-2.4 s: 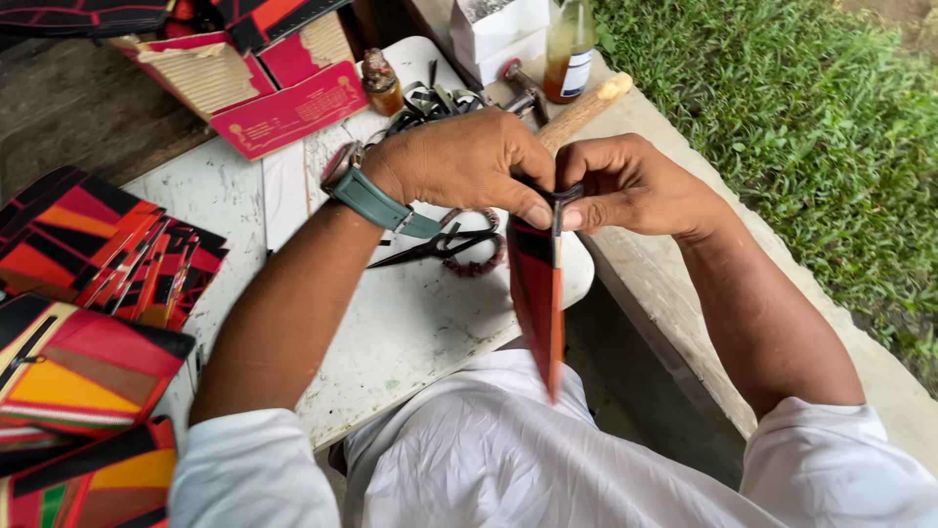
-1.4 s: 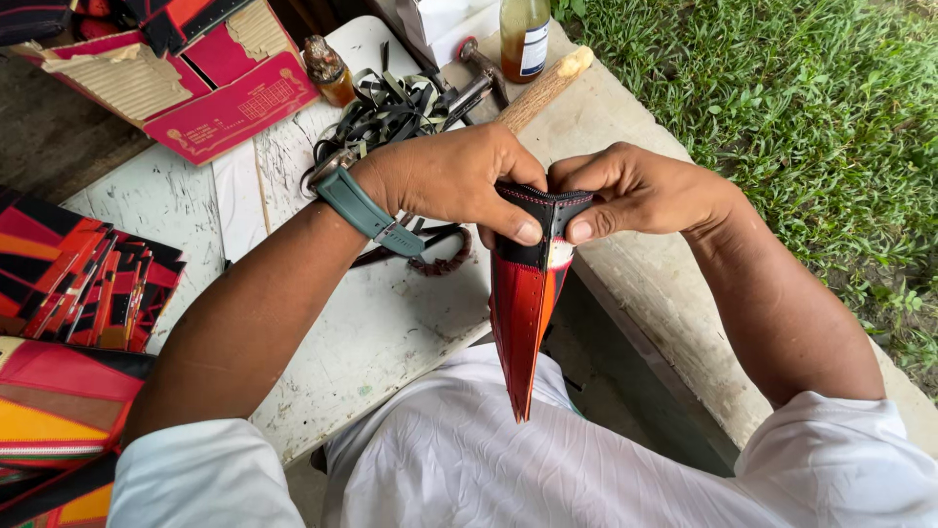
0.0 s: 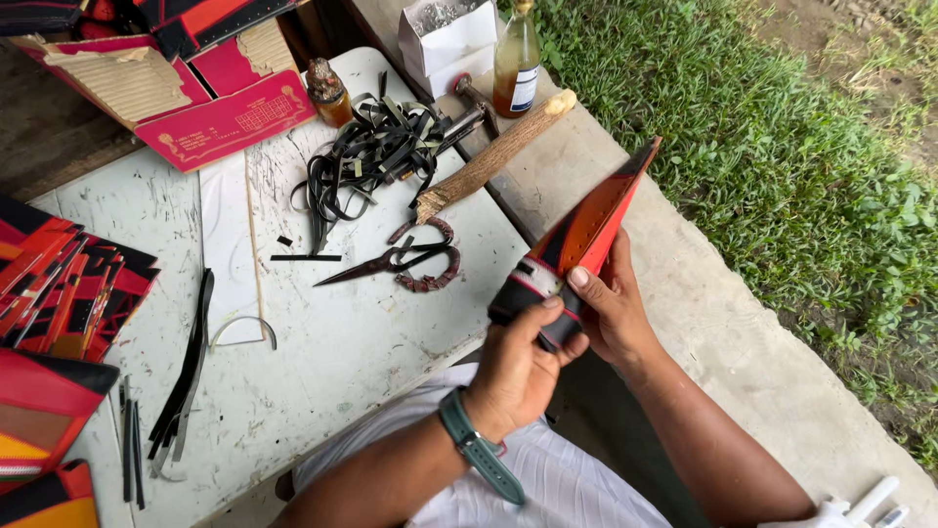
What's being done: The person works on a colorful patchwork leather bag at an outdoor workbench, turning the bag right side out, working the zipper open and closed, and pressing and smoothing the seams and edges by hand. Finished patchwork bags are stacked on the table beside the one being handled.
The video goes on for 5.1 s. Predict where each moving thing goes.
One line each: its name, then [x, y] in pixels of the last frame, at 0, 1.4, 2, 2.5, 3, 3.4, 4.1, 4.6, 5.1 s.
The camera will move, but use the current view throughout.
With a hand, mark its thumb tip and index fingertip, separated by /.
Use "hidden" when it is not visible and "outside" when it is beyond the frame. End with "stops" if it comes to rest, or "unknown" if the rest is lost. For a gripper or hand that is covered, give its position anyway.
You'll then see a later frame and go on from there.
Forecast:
red, orange and black patchwork leather bag: [576, 246] [535, 265] [550, 258] [544, 266] [545, 278] [533, 283] [541, 296] [530, 296] [532, 298]
left hand: [544, 297]/[551, 277] [532, 249]/[514, 206] [571, 253]/[560, 231] [552, 260]/[540, 236] [557, 242]/[560, 218] [536, 223]/[526, 193] [556, 232]/[558, 214] [536, 234]/[539, 202] [538, 210]/[535, 200]
right hand: [576, 274]/[598, 213] [552, 268]/[551, 236] [580, 248]/[560, 238] [589, 231]/[562, 217] [571, 226]/[565, 233] [563, 233]/[551, 233] [582, 225]/[571, 231] [565, 224]/[554, 224] [561, 224]/[547, 222]

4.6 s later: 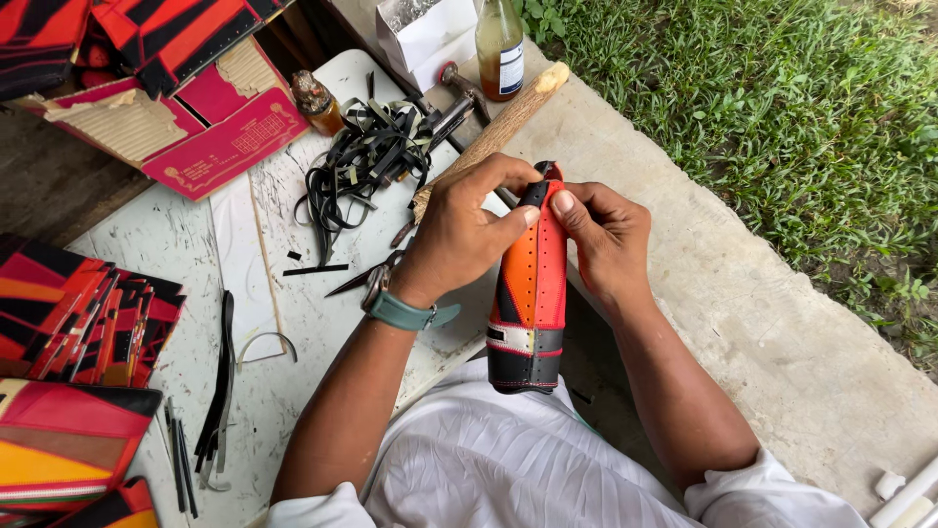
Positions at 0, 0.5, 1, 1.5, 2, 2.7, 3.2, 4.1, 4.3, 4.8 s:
red, orange and black patchwork leather bag: [532, 279] [534, 280] [525, 287] [509, 284] [434, 184] [441, 171] [454, 174] [519, 196] [522, 195] [534, 207]
left hand: [529, 214]/[528, 180] [527, 189]/[524, 179] [515, 192]/[511, 189] [504, 248]/[436, 162] [384, 186]/[344, 116] [370, 185]/[322, 120] [403, 201]/[349, 128] [597, 310]/[547, 212] [555, 271]/[524, 185] [429, 210]/[437, 167]
right hand: [562, 198]/[552, 199] [557, 199]/[545, 199] [541, 205]/[535, 202] [522, 202]/[524, 201] [599, 240]/[584, 221] [555, 232]/[560, 221] [572, 242]/[544, 227] [520, 160]/[467, 130] [516, 137]/[461, 106] [581, 180]/[530, 149]

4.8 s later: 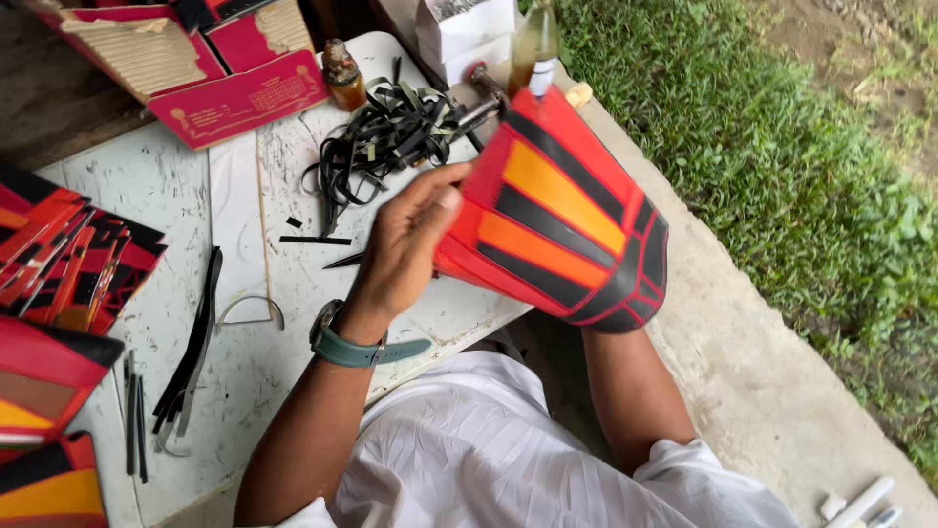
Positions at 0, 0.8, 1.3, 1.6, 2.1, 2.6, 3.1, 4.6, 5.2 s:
red, orange and black patchwork leather bag: [554, 213] [594, 246] [599, 264] [602, 270] [593, 271] [583, 278] [562, 295] [569, 267] [571, 297]
left hand: [454, 198]/[464, 159] [538, 294]/[559, 187] [498, 244]/[526, 206] [498, 238]/[515, 228] [505, 245]/[515, 234] [512, 240]/[532, 197] [544, 206]/[544, 190] [566, 206]/[548, 199] [576, 235]/[557, 236]
right hand: [604, 194]/[558, 157] [590, 228]/[541, 195] [601, 238]/[548, 205] [602, 238]/[545, 204] [606, 236]/[542, 205] [611, 234]/[541, 202] [604, 250]/[533, 229] [574, 221]/[587, 210] [599, 219]/[610, 239]

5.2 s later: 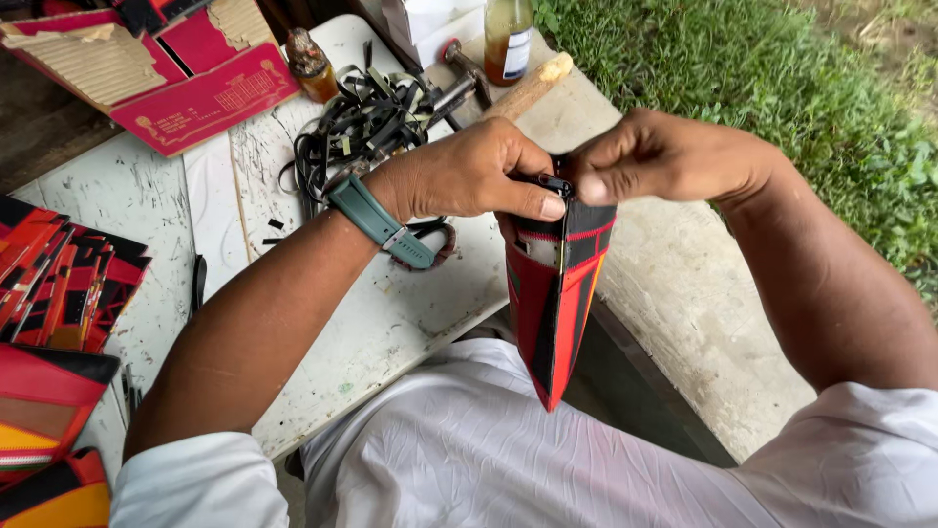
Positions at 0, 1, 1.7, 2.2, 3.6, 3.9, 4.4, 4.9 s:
red, orange and black patchwork leather bag: [557, 279] [539, 267] [517, 125] [536, 171] [525, 220] [528, 227] [490, 222] [483, 243]
left hand: [556, 215]/[539, 217] [532, 207]/[495, 201] [440, 120]/[449, 106] [539, 245]/[543, 219] [548, 276]/[521, 206] [548, 279]/[520, 197] [514, 283]/[468, 172] [492, 325]/[442, 223]
right hand: [580, 196]/[594, 216] [568, 197]/[554, 198] [654, 120]/[648, 109] [546, 226]/[565, 168] [566, 240]/[536, 230] [571, 229]/[546, 212] [546, 213]/[524, 182] [508, 246]/[501, 158]

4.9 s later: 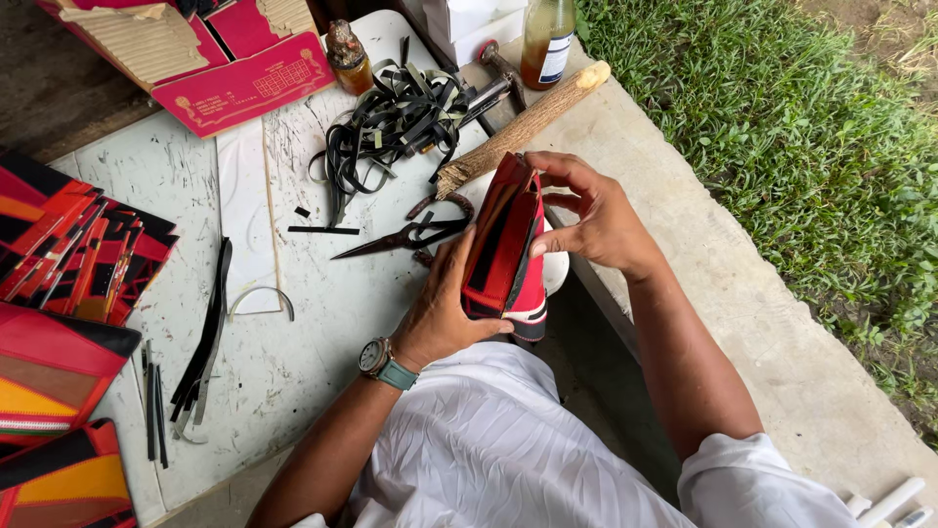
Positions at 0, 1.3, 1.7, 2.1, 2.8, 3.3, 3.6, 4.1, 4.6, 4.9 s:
red, orange and black patchwork leather bag: [509, 246] [495, 242] [485, 250] [481, 255] [485, 242] [496, 251] [508, 267] [526, 224] [527, 258] [520, 264]
left hand: [510, 329]/[469, 223] [491, 304]/[461, 248] [482, 204]/[460, 234] [511, 179]/[501, 207] [456, 145]/[458, 96] [514, 222]/[514, 212] [517, 231]/[499, 224] [430, 178]/[433, 176] [505, 174]/[515, 180] [536, 187]/[534, 194]
right hand: [534, 251]/[534, 162] [511, 217]/[522, 193] [534, 195]/[539, 198] [520, 209]/[525, 209] [545, 194]/[552, 188] [581, 239]/[546, 153] [528, 246]/[533, 217] [616, 219]/[628, 211] [593, 182]/[586, 176] [567, 195]/[577, 161]

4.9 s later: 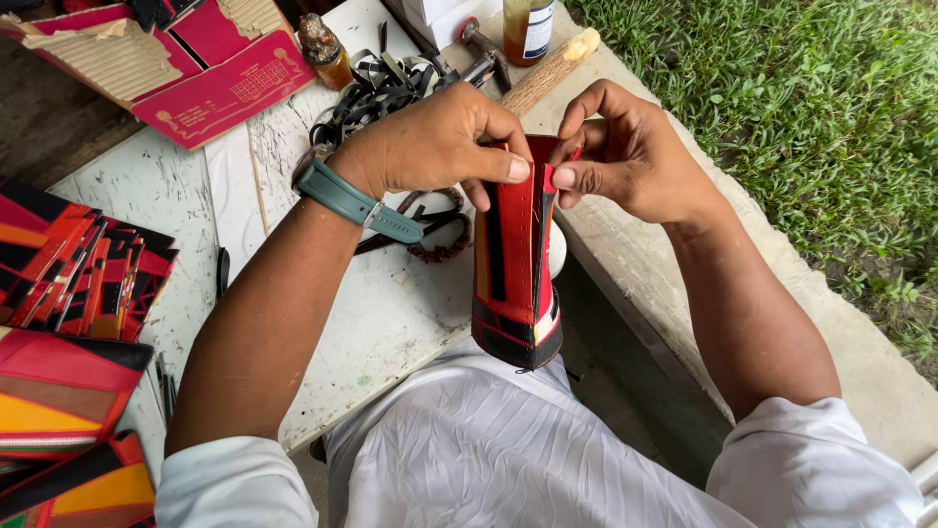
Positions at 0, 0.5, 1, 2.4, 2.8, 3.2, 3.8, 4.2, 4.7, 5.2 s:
red, orange and black patchwork leather bag: [516, 252] [515, 263] [517, 260] [523, 251] [483, 254] [487, 243] [476, 245] [497, 237] [432, 187] [183, 117]
left hand: [524, 170]/[525, 177] [525, 196]/[517, 199] [523, 193]/[515, 195] [504, 230]/[494, 219] [453, 232]/[441, 234] [438, 192]/[426, 210] [399, 162]/[401, 184] [483, 223]/[445, 177] [453, 279]/[352, 191] [249, 202]/[201, 169]
right hand: [560, 175]/[569, 137] [554, 195]/[574, 149] [557, 191]/[584, 152] [587, 237]/[561, 202] [540, 199]/[515, 159] [511, 135]/[505, 121] [500, 193]/[501, 153] [525, 124]/[509, 101] [442, 71]/[456, 74] [164, 173]/[146, 150]

